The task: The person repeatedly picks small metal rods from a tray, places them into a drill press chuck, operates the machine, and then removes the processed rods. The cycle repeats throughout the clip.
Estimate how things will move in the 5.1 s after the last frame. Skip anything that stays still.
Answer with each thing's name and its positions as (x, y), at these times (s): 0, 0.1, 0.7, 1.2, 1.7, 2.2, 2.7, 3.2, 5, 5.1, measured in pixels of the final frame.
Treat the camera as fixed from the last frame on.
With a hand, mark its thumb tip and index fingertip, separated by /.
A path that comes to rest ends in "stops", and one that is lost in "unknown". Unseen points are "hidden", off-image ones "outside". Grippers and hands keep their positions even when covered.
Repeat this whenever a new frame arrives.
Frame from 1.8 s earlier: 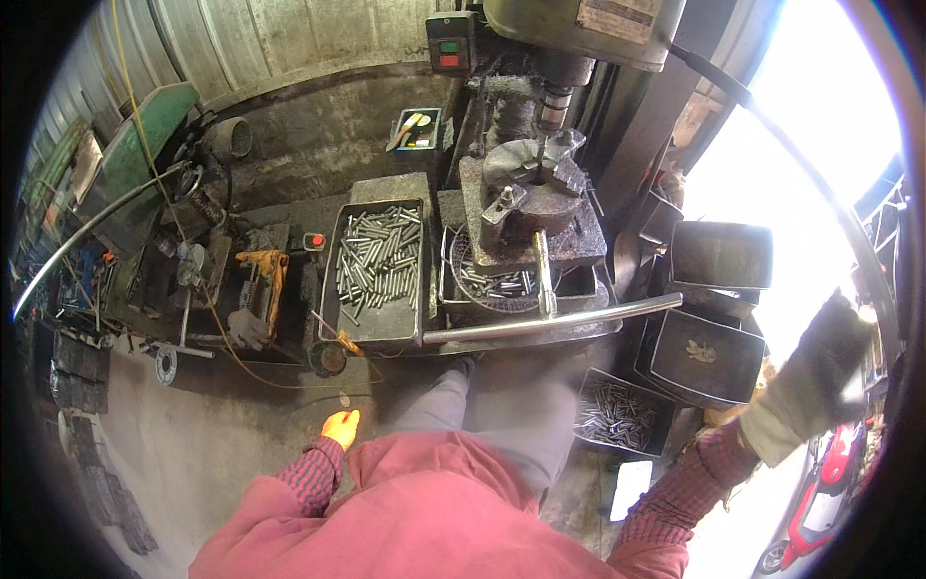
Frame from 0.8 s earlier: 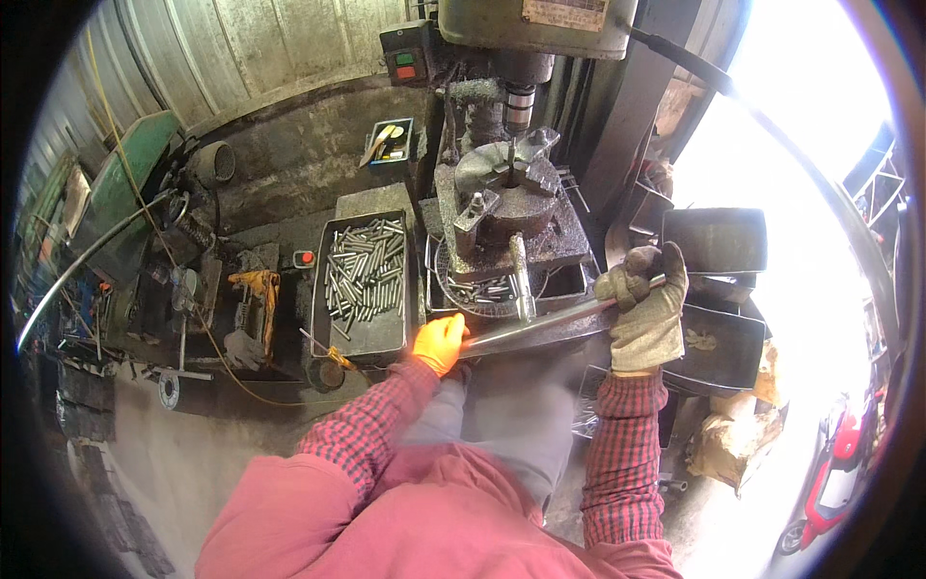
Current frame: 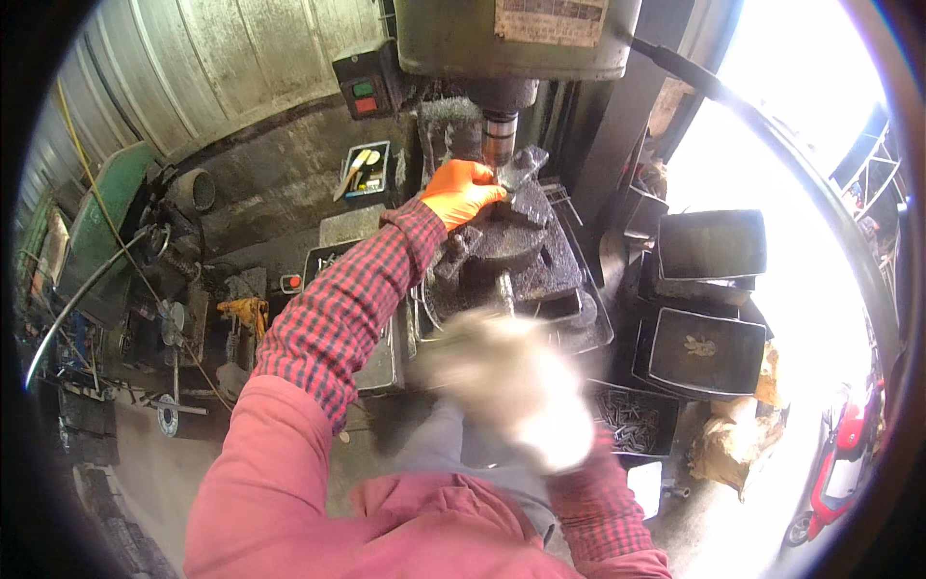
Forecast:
steel T-handle chuck wrench: (514, 347) (517, 371) (521, 371) (514, 376) (514, 376) (514, 376) (514, 376) (514, 357) (519, 374) (520, 373)
small metal rod: (496, 188) (497, 185) (496, 185) (494, 182) (441, 204) (463, 162) (488, 181) (495, 186) (495, 202) (495, 202)
left hand: (504, 194)/(496, 191) (504, 194)/(496, 191) (500, 195)/(495, 190) (490, 181)/(489, 180) (433, 212)/(433, 198) (467, 179)/(469, 168) (486, 187)/(487, 184) (498, 195)/(487, 188) (477, 186)/(467, 168) (467, 187)/(457, 167)
right hand: (441, 383)/(461, 372) (360, 407)/(364, 373) (445, 425)/(435, 387) (577, 410)/(589, 378) (595, 406)/(604, 377) (582, 415)/(596, 387) (573, 421)/(586, 395) (499, 372)/(508, 362) (658, 321)/(653, 310) (659, 327)/(657, 313)

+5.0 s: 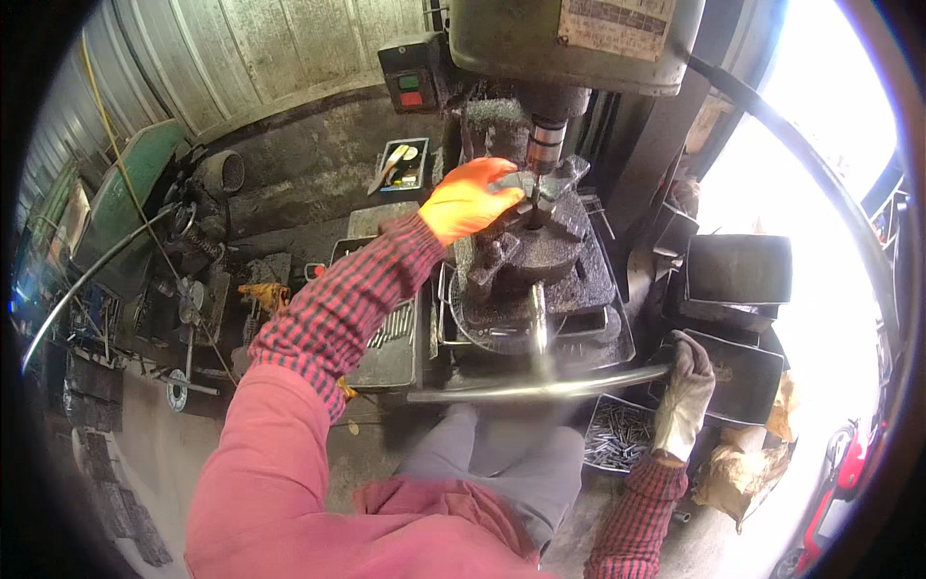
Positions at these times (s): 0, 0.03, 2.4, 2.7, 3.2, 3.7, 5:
long steel drill press feed lever: (839, 197) (839, 197) hidden (818, 339) (797, 322) (790, 337) (766, 323)
left hand: (517, 192)/(508, 172) (507, 192)/(498, 171) (370, 387)/(375, 383) (348, 439)/(354, 448) (340, 457)/(345, 474) (344, 440)/(348, 452) (334, 448)/(337, 461)

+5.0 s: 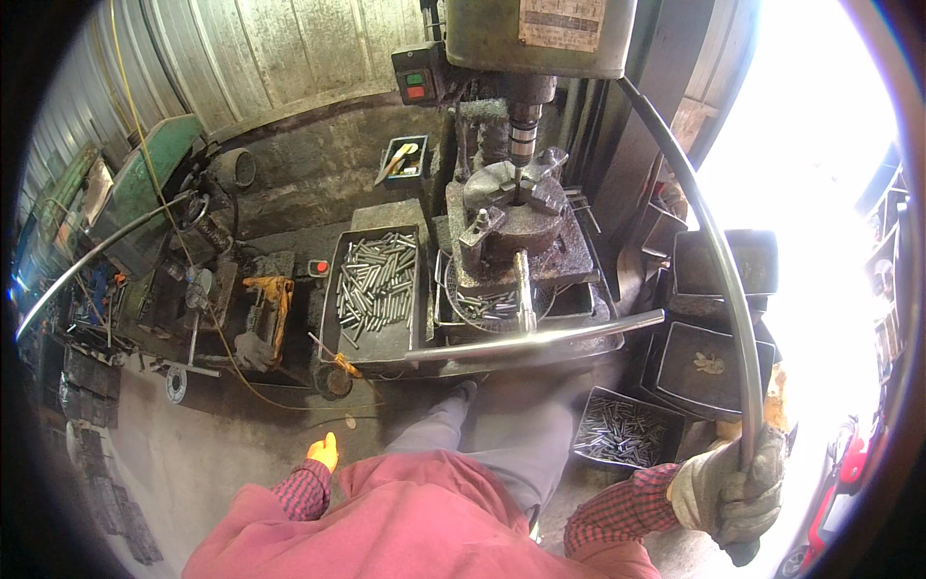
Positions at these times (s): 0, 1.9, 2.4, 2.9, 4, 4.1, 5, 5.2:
long steel drill press feed lever: (723, 261) hidden hidden (773, 203) (789, 160) stops
small metal rod: hidden hidden hidden (366, 270) (312, 336) (301, 315) (502, 165) (513, 168)
left hand: (331, 433)/(333, 448) (385, 307)/(381, 307) (367, 291)/(361, 287) (374, 284)/(369, 283) (321, 344)/(322, 332) (304, 318)/(305, 304) (502, 172)/(505, 166) (510, 177)/(511, 176)

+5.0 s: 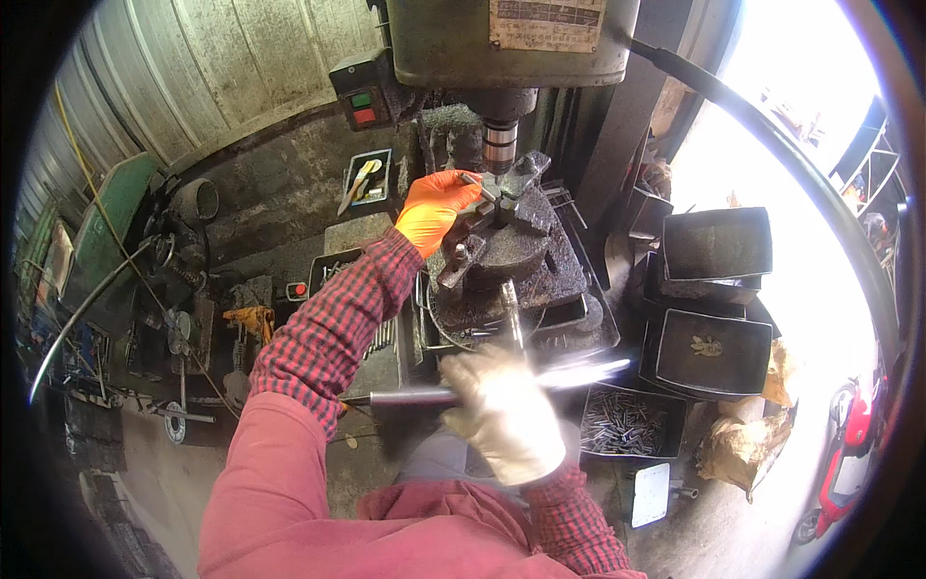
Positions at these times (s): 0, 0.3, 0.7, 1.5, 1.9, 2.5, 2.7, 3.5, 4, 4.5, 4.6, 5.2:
long steel drill press feed lever: (815, 181) (815, 181) (815, 181) (815, 181) (815, 181) (815, 181) (815, 181) (815, 181) (815, 181) (846, 284) (826, 280) (799, 286)
small oil brush: (356, 185) (356, 185) (356, 185) (356, 185) (356, 185) (356, 185) (357, 184) (382, 173) (351, 187) stops
small metal rod: (477, 187) (490, 187) (494, 189) (498, 188) (499, 190) (498, 211) stops
left hand: (477, 188)/(481, 179) (487, 192)/(489, 190) (495, 201)/(489, 196) (505, 204)/(490, 196) (506, 204)/(492, 194) (353, 199)/(329, 178) (351, 208)/(339, 195) (357, 191)/(359, 186) (357, 210)/(318, 179) (374, 427)/(372, 418) (370, 437)/(367, 428) (342, 478)/(339, 482)
right hand: (459, 413)/(457, 367) (469, 424)/(468, 390) (554, 382)/(619, 341) (510, 413)/(531, 341) (500, 395)/(486, 390) (597, 340)/(607, 341) (575, 331)/(599, 336) (572, 329)/(602, 343) (622, 341)/(630, 322) unknown

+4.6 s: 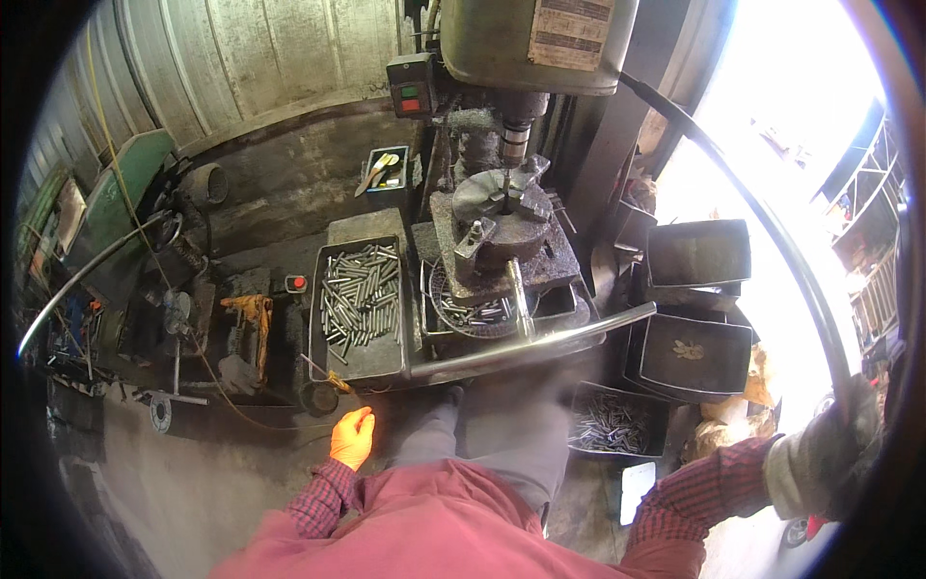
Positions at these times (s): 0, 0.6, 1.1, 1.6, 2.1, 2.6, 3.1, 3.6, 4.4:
long steel drill press feed lever: (784, 246) (761, 252) (748, 255) (738, 259) (733, 264) (726, 268) (735, 267) (742, 264) (754, 231)
left hand: (370, 417)/(367, 410) (336, 466)/(332, 471) (337, 465)/(332, 469) (335, 462)/(331, 466) (331, 461)/(326, 465) (329, 461)/(324, 465) (331, 464)/(327, 469) (337, 463)/(333, 468) (357, 401)/(311, 383)
right hand: (858, 383)/(871, 384) (837, 406)/(838, 425) (823, 408)/(824, 434) (808, 404)/(807, 425) (801, 415)/(778, 452) (792, 414)/(768, 453) (800, 417)/(785, 449) (810, 405)/(808, 428) (838, 404)/(841, 429)

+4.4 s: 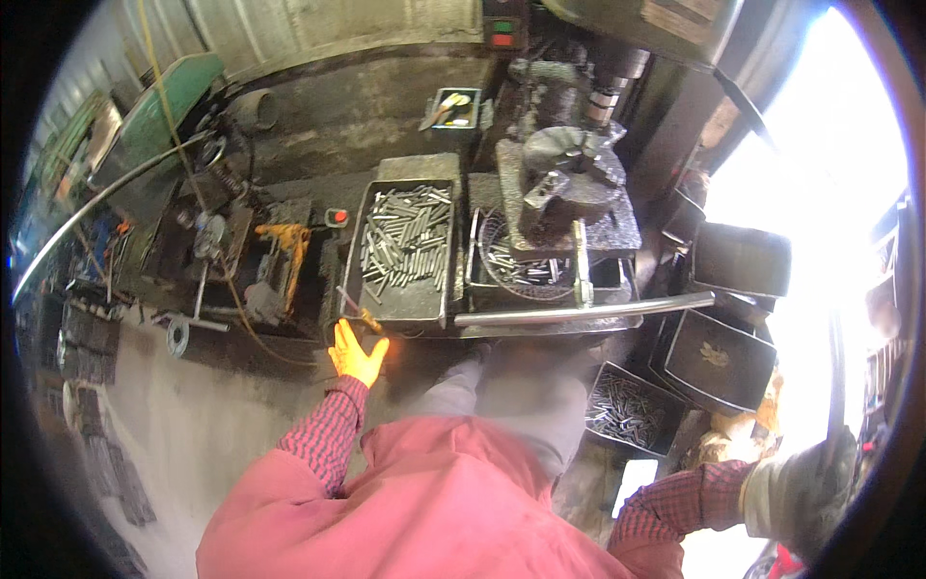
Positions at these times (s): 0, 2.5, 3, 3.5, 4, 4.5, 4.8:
long steel drill press feed lever: (817, 246) (833, 180) stops
steel T-handle chuck wrench: (584, 313) (584, 313) (577, 317) (580, 319) (568, 328) stops
small metal rod: (582, 156) (582, 156) (583, 141) (580, 137) (552, 128) (557, 112) (576, 131)
left hand: (385, 343)/(340, 319) (561, 156)/(548, 137) (583, 156)/(572, 149) (576, 152)/(571, 152) (524, 127)/(523, 124) (553, 129)/(555, 122) (570, 131)/(571, 130)
right hand: (853, 443)/(848, 470) (801, 363)/(783, 325) (464, 322)/(471, 297) (507, 346)/(510, 297) (596, 369)/(613, 345) (596, 379)/(611, 356) (594, 388)/(610, 365)

